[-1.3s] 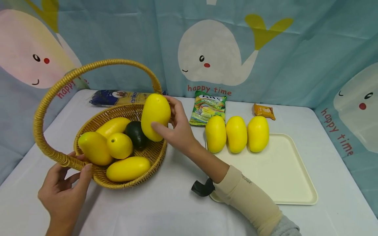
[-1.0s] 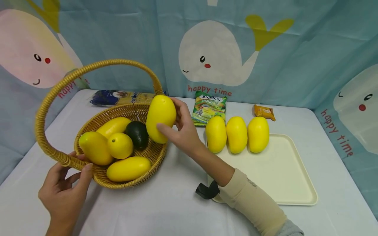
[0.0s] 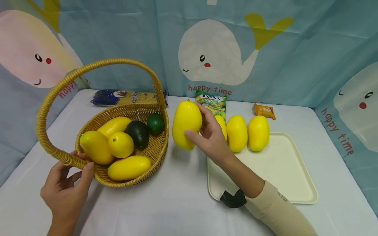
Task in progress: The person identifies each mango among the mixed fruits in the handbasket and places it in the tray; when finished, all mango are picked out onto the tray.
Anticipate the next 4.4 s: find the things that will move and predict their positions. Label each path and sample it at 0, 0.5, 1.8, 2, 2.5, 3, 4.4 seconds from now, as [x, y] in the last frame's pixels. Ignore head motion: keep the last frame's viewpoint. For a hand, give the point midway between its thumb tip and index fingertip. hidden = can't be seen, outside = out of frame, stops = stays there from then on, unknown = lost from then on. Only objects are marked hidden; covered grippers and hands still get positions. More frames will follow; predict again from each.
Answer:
yellow mango with a greenish tip: [187, 125] [210, 128] [260, 124] [270, 121] [287, 119] [295, 128] [283, 135]
right hand: [187, 116] [212, 120] [263, 117] [273, 114] [292, 110] [296, 117] [293, 118]

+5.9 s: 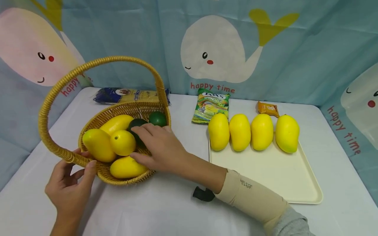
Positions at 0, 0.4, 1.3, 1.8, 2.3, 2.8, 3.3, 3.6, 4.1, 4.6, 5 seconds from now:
yellow mango: [123, 143] [122, 141] [125, 147] [137, 152] [146, 154] [163, 153] [179, 157] [194, 162] [219, 172] [223, 174] [223, 174]
right hand: [125, 144] [109, 144] [115, 146] [132, 153] [140, 159] [162, 152] [178, 153] [194, 158] [219, 167] [224, 167] [225, 163]

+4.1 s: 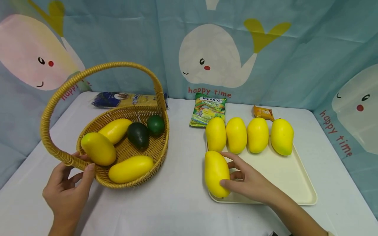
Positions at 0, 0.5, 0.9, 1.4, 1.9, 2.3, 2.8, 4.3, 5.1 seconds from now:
yellow mango with a greenish tip: [99, 149] [99, 149] [99, 149] [99, 149] [99, 149] [96, 148] [104, 149] [118, 144] [139, 141]
right hand: [216, 169] [221, 169] [223, 165] [190, 154] [118, 146] [85, 152] [90, 146] [117, 139] [143, 131]

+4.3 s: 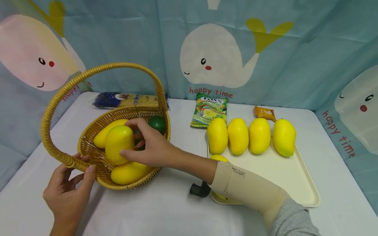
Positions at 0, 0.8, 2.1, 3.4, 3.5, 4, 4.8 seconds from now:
yellow mango with a greenish tip: [119, 145] [140, 142] [224, 143] [246, 176] [246, 177] [249, 178] [243, 160]
right hand: [118, 140] [144, 133] [231, 131] [249, 162] [248, 162] [252, 163] [199, 151]

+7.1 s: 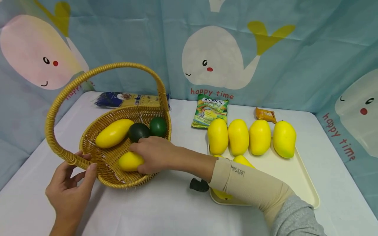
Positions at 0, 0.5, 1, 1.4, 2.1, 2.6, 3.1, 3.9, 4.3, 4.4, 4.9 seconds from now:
yellow mango: [135, 161] [129, 157] [131, 151] [139, 148] [164, 156] [199, 153] [240, 154] [276, 168] [274, 177] [272, 178] [270, 179]
right hand: [130, 162] [125, 155] [128, 146] [140, 140] [167, 146] [202, 143] [246, 145] [282, 162] [279, 169] [278, 170] [276, 170]

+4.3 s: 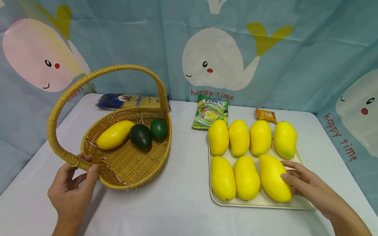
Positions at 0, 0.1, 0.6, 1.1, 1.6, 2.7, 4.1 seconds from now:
right hand: [280, 169] [279, 171] [277, 170] [276, 169] [280, 164] [208, 136] [97, 152]

